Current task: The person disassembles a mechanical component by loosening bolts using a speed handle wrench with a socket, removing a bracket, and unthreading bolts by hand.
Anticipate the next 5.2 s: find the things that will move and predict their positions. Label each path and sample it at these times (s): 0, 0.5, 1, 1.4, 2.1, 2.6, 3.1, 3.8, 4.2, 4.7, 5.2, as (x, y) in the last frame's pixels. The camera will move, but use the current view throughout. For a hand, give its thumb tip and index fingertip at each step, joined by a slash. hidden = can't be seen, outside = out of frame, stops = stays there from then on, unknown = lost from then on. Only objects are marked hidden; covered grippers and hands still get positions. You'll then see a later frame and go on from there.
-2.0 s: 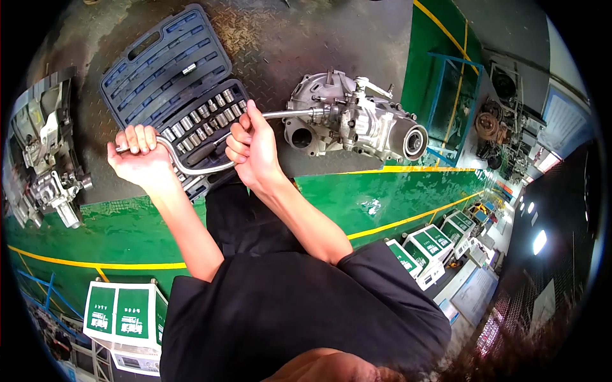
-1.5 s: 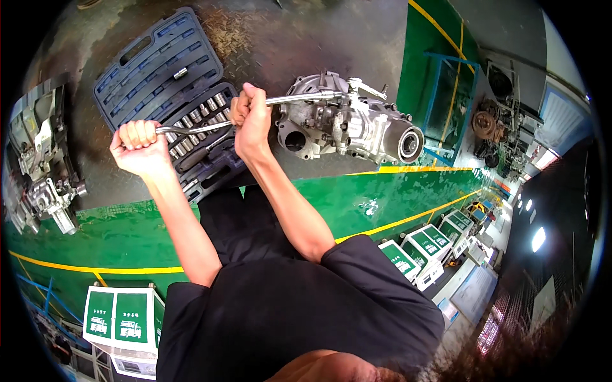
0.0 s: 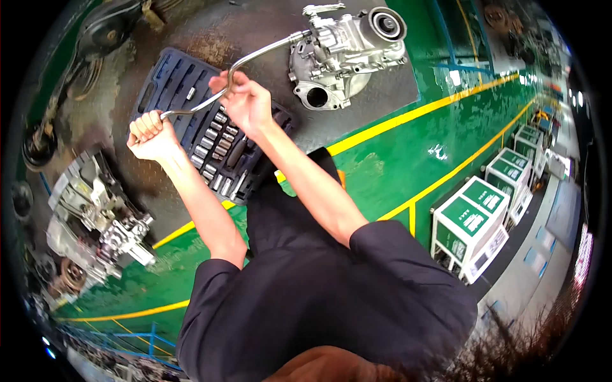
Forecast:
chrome speed handle wrench with socket: (228, 86) (233, 78) (229, 78) (228, 86) (237, 91) (243, 95) (244, 98) (245, 93) (243, 100) (235, 97) (247, 111)
left hand: (130, 135)/(141, 140) (135, 132)/(145, 139) (129, 136)/(138, 142) (129, 139)/(138, 148) (137, 137)/(149, 146) (136, 133)/(151, 141) (138, 135)/(150, 145) (142, 133)/(151, 139) (151, 141)/(159, 149) (138, 144)/(151, 154) (152, 155)/(169, 158)
right hand: (238, 87)/(225, 74) (256, 140)/(233, 142) (345, 204)/(194, 274) (298, 127)/(215, 144) (230, 84)/(233, 108) (236, 100)/(240, 122) (234, 112)/(239, 127) (239, 106)/(240, 115) (241, 104)/(239, 115) (230, 101)/(235, 117) (260, 103)/(251, 113)

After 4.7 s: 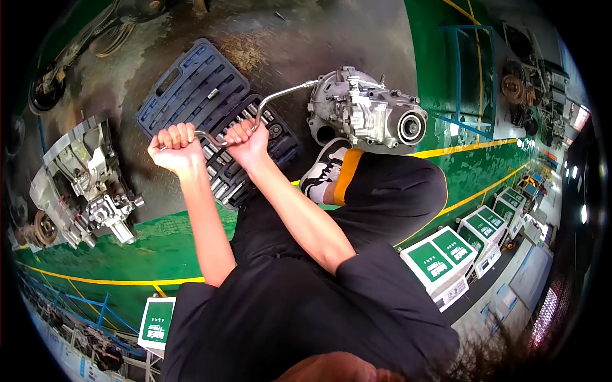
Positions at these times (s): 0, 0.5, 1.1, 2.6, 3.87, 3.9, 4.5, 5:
chrome speed handle wrench with socket: (258, 117) (267, 134) (270, 127) (272, 134) (263, 138) (263, 139) (263, 136) (255, 102)
left hand: (155, 135)/(167, 148) (166, 149)/(183, 157) (231, 171)/(228, 170) (245, 180)/(218, 161) (213, 159)/(204, 165) (212, 159)/(203, 165) (218, 163)/(208, 159) (194, 121)/(192, 110)
right hand: (251, 116)/(253, 134) (278, 127)/(269, 136) (264, 133)/(251, 150) (320, 78)/(308, 104) (306, 89)/(305, 118) stops

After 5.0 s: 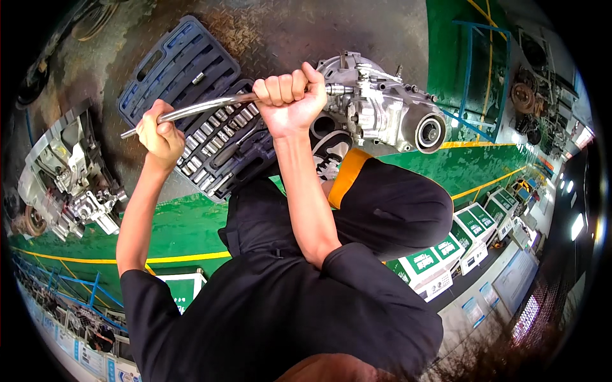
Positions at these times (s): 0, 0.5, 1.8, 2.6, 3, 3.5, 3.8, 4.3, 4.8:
chrome speed handle wrench with socket: (239, 98) (246, 90) (234, 151) (244, 68) (255, 93) (262, 105) (263, 97) (255, 75) (247, 82)
left hand: (165, 126)/(165, 109) (180, 98)/(188, 112) (167, 168)/(179, 174) (186, 94)/(182, 108) (204, 107)/(191, 110) (180, 147)/(179, 133) (186, 138)/(184, 124) (165, 90)/(168, 78) (160, 81)/(159, 84)

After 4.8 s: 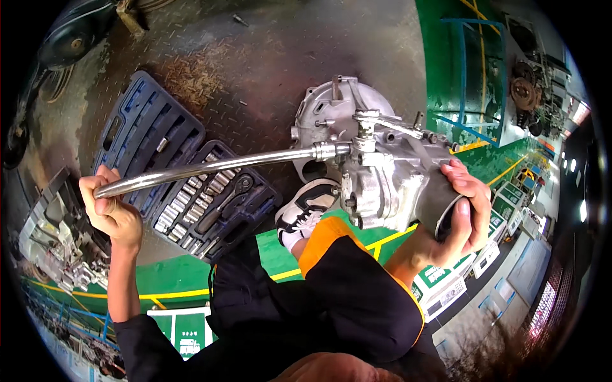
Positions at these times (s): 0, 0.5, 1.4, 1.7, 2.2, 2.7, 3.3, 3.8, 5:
chrome speed handle wrench with socket: (201, 169) (212, 158) (211, 97) (204, 187) (214, 154) (186, 88) (187, 135) (220, 183) (179, 181)
left hand: (98, 207)/(108, 187) (173, 131)/(168, 149) (151, 87)/(154, 75) (148, 276)/(131, 258) (182, 186)/(178, 180) (133, 56)/(140, 30) (138, 136)/(143, 120) (220, 230)/(223, 232) (183, 192)/(178, 199)
right hand: (459, 209)/(458, 180) (453, 242)/(452, 209) (460, 188)/(458, 159) (459, 192)/(459, 163) (457, 189)/(456, 163) (458, 200)/(456, 165) (451, 194)/(452, 168) (457, 188)/(459, 159) (464, 182)/(462, 154)

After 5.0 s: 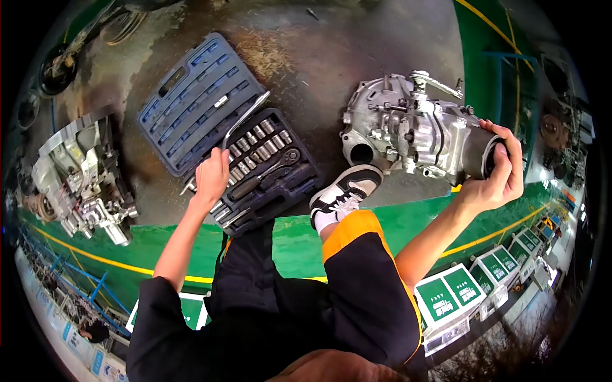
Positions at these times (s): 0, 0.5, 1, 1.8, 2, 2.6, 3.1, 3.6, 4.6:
left hand: (227, 153)/(219, 160) (346, 141)/(347, 128) (395, 113)/(402, 98) (401, 104)/(393, 103) (396, 100)/(383, 102) (398, 90)/(386, 99) (391, 87)/(379, 99) (396, 94)/(395, 106) (400, 95)/(389, 99)
right hand: (499, 149)/(495, 125) (505, 154)/(505, 130) (403, 145)/(471, 113) (410, 148)/(481, 127) (404, 146)/(474, 125) (407, 145)/(473, 131) (408, 143)/(467, 128) (408, 145)/(465, 130) (410, 149)/(469, 132)

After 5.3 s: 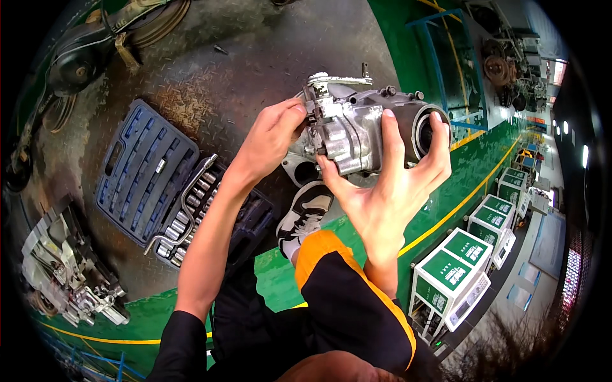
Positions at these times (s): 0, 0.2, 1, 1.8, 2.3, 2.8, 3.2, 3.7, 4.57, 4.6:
silver bracket with shift lever: (330, 126) (330, 126) (330, 126) (332, 127) (307, 131) (209, 122) (197, 47) (206, 40) (224, 35) (224, 35)
left hand: (307, 108)/(304, 125) (287, 114)/(291, 130) (301, 145)/(297, 127) (351, 156)/(329, 124) (314, 138)/(308, 140) (187, 131)/(204, 140) (204, 54)/(186, 47) (200, 41)/(195, 27) (272, 140)/(269, 110) (290, 154)/(282, 117)

